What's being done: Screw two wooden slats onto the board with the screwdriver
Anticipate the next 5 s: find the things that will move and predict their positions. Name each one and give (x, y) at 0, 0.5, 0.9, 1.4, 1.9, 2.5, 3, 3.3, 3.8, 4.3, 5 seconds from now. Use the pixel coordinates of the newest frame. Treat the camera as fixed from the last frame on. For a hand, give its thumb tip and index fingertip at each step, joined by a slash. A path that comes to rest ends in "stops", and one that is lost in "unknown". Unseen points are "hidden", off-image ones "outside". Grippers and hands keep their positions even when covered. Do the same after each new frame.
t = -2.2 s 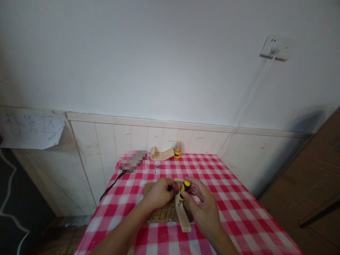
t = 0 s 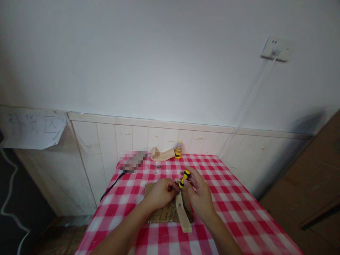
yellow and black screwdriver: (184, 179) (183, 180) (181, 182) (182, 181) (182, 182) (183, 181) (184, 183) (187, 190) stops
right hand: (185, 179)/(183, 166) (184, 180)/(181, 167) (184, 181)/(178, 170) (183, 181)/(180, 170) (182, 182)/(181, 171) (182, 181)/(181, 171) (184, 182)/(183, 172) (187, 190)/(187, 177) (187, 191)/(185, 177) (184, 192)/(181, 180) (184, 191)/(183, 180)

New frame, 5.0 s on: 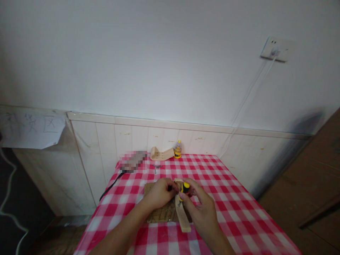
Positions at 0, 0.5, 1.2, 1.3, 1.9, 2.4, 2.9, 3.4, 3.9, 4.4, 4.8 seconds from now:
yellow and black screwdriver: (184, 191) (184, 191) (184, 192) (184, 192) (185, 192) (185, 191) (187, 176) (185, 178) (183, 180) stops
right hand: (183, 191)/(182, 179) (184, 191)/(182, 179) (186, 193)/(183, 179) (186, 193)/(183, 179) (185, 194)/(184, 179) (185, 193)/(184, 178) (187, 177)/(189, 164) (186, 180)/(186, 166) (185, 182)/(183, 169) stops

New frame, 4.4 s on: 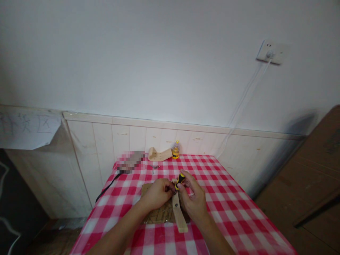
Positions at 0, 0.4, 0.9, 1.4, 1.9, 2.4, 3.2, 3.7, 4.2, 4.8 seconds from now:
yellow and black screwdriver: (180, 181) (180, 181) (179, 181) (180, 180) (180, 179) (186, 186) (185, 191) stops
right hand: (181, 183)/(180, 171) (180, 182)/(181, 170) (179, 183)/(180, 171) (178, 182)/(181, 170) (178, 181)/(182, 170) (185, 188)/(187, 174) (186, 193)/(188, 179) (184, 196)/(180, 182) (182, 197)/(181, 183) (183, 194)/(185, 183)

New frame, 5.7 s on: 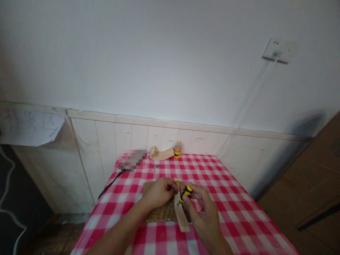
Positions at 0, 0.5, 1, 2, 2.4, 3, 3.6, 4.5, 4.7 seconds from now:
yellow and black screwdriver: (185, 193) (185, 192) (185, 189) (180, 180) (181, 180) stops
right hand: (186, 196)/(187, 184) (185, 193)/(187, 183) (185, 191)/(187, 180) (182, 181)/(179, 169) (181, 181)/(181, 170) (181, 181)/(180, 170) (183, 182)/(180, 170) (181, 180)/(183, 170) (181, 180)/(183, 171)

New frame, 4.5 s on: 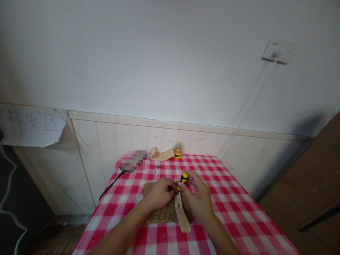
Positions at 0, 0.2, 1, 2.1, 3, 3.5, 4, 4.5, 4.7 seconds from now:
yellow and black screwdriver: (183, 181) (183, 181) (187, 191) (185, 192) (185, 191) (188, 182) (185, 180) (184, 181) (182, 181)
right hand: (182, 181)/(183, 171) (182, 181)/(184, 172) (187, 192)/(187, 179) (187, 193)/(183, 179) (183, 192)/(185, 180) (187, 181)/(189, 170) (184, 180)/(185, 167) (185, 181)/(183, 169) (184, 183)/(179, 170)

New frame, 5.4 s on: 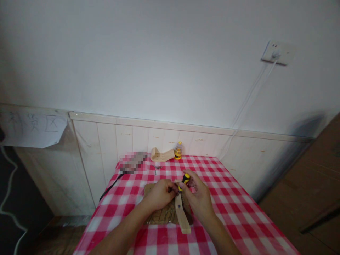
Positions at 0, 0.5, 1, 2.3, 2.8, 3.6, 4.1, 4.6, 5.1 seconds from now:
yellow and black screwdriver: (184, 182) (185, 182) (184, 182) (185, 195) (188, 194) (186, 195) (189, 197) stops
right hand: (182, 181)/(182, 171) (181, 182)/(184, 174) (181, 183)/(183, 173) (185, 196)/(182, 181) (187, 195)/(187, 183) (189, 196)/(186, 182) (191, 199)/(190, 186) (189, 198)/(191, 186) (191, 196)/(193, 183)

